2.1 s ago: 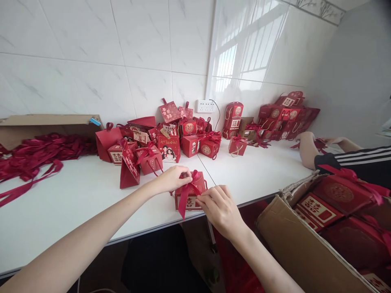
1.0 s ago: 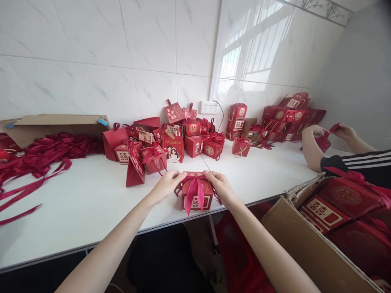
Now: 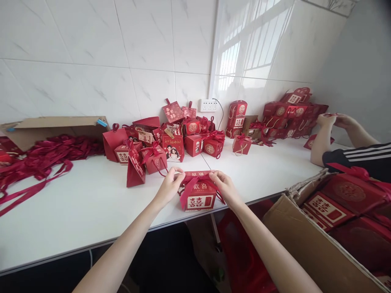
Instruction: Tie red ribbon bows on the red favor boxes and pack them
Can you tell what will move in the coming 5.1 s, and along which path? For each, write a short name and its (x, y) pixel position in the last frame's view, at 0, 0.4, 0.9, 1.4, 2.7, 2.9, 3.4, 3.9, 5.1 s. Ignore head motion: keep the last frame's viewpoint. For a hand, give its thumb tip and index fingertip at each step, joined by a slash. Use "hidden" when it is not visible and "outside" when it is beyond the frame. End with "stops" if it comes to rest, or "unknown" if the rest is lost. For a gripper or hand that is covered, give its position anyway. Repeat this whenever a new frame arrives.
red favor box with ribbon bow: (199, 192) (198, 191) (233, 183) (370, 243) outside outside (319, 212) hidden hidden
red favor box with ribbon bow: (155, 160) (155, 160) (155, 160) (155, 160) (155, 160) (155, 160) (155, 160) (155, 160) (179, 163)
left hand: (185, 173)/(182, 175) (188, 175)/(184, 181) (219, 212)/(228, 216) (254, 185)/(253, 180) unknown

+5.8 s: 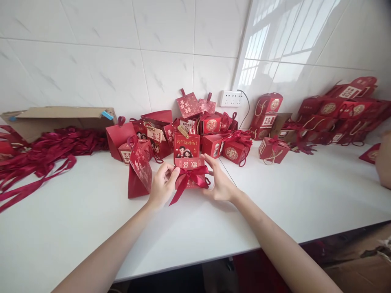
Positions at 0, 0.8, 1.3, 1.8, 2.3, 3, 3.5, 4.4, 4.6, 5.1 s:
red favor box with ribbon bow: (191, 173) (193, 174) (193, 173) (193, 174) (192, 174) (192, 174) (192, 178) (191, 182) (205, 177) (302, 221)
left hand: (178, 168)/(174, 176) (182, 169)/(179, 176) (177, 168)/(176, 176) (179, 167)/(176, 176) (181, 168)/(176, 176) (190, 185)/(186, 190) (191, 195)/(196, 198) (175, 172)/(175, 172) (168, 166)/(168, 166) (178, 176)/(176, 176)
right hand: (204, 188)/(203, 155) (208, 166)/(208, 174) (206, 165)/(211, 176) (205, 169)/(207, 170) (199, 189)/(202, 154) (196, 191)/(206, 155) (194, 197)/(209, 158) (198, 194)/(207, 160) (211, 188)/(216, 159) (309, 192)/(286, 205)

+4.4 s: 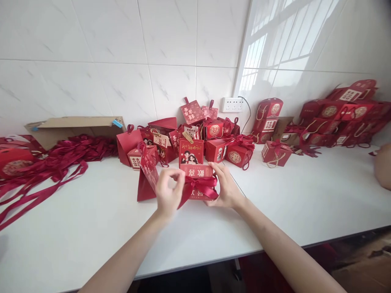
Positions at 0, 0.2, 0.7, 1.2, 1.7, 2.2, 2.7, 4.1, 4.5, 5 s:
red favor box with ribbon bow: (198, 183) (211, 178) (288, 208) outside outside outside outside outside outside hidden
left hand: (182, 175)/(182, 175) (175, 169)/(174, 170) (184, 179)/(182, 179) unknown
right hand: (204, 196)/(212, 163) (216, 190)/(220, 162) (308, 191)/(288, 203) outside outside unknown

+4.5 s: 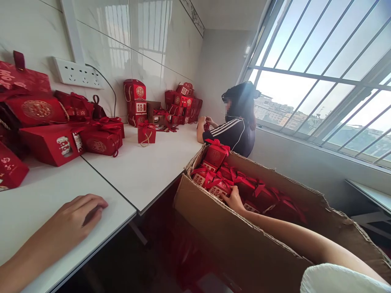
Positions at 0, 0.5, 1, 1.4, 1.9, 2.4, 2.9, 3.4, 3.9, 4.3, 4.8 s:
triangular red favor box with pull tab: hidden hidden hidden (52, 256) (67, 244) (70, 246) (69, 246) (110, 184) (177, 180) (247, 182) (252, 193)
left hand: (99, 209)/(103, 209) (87, 216)/(101, 208) unknown

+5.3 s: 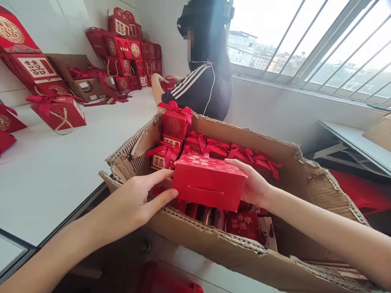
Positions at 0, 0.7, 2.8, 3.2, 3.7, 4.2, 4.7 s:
triangular red favor box with pull tab: (209, 181) (194, 198) hidden hidden hidden hidden hidden
left hand: (174, 193)/(179, 172) (127, 177)/(141, 176) unknown
right hand: (223, 163)/(217, 167) (190, 179)/(193, 181) unknown

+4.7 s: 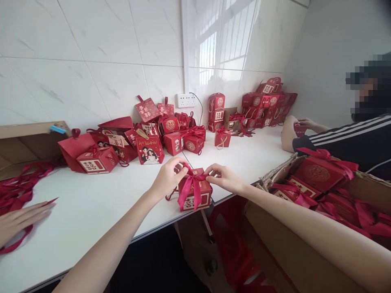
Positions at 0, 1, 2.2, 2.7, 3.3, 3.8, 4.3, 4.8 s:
red favor box with ribbon bow: (194, 190) (195, 193) (194, 193) (192, 193) (193, 194) (237, 184) outside outside
left hand: (186, 168)/(188, 167) (182, 176)/(182, 191) (185, 174)/(179, 183) (182, 180)/(176, 181) (181, 179)/(179, 188) (219, 217)/(211, 233) (280, 209)/(283, 198) (280, 211)/(284, 203)
right hand: (207, 178)/(205, 177) (203, 177)/(207, 180) (205, 175)/(206, 174) (203, 180)/(205, 176) (202, 199)/(200, 164) (244, 208)/(260, 175) outside unknown

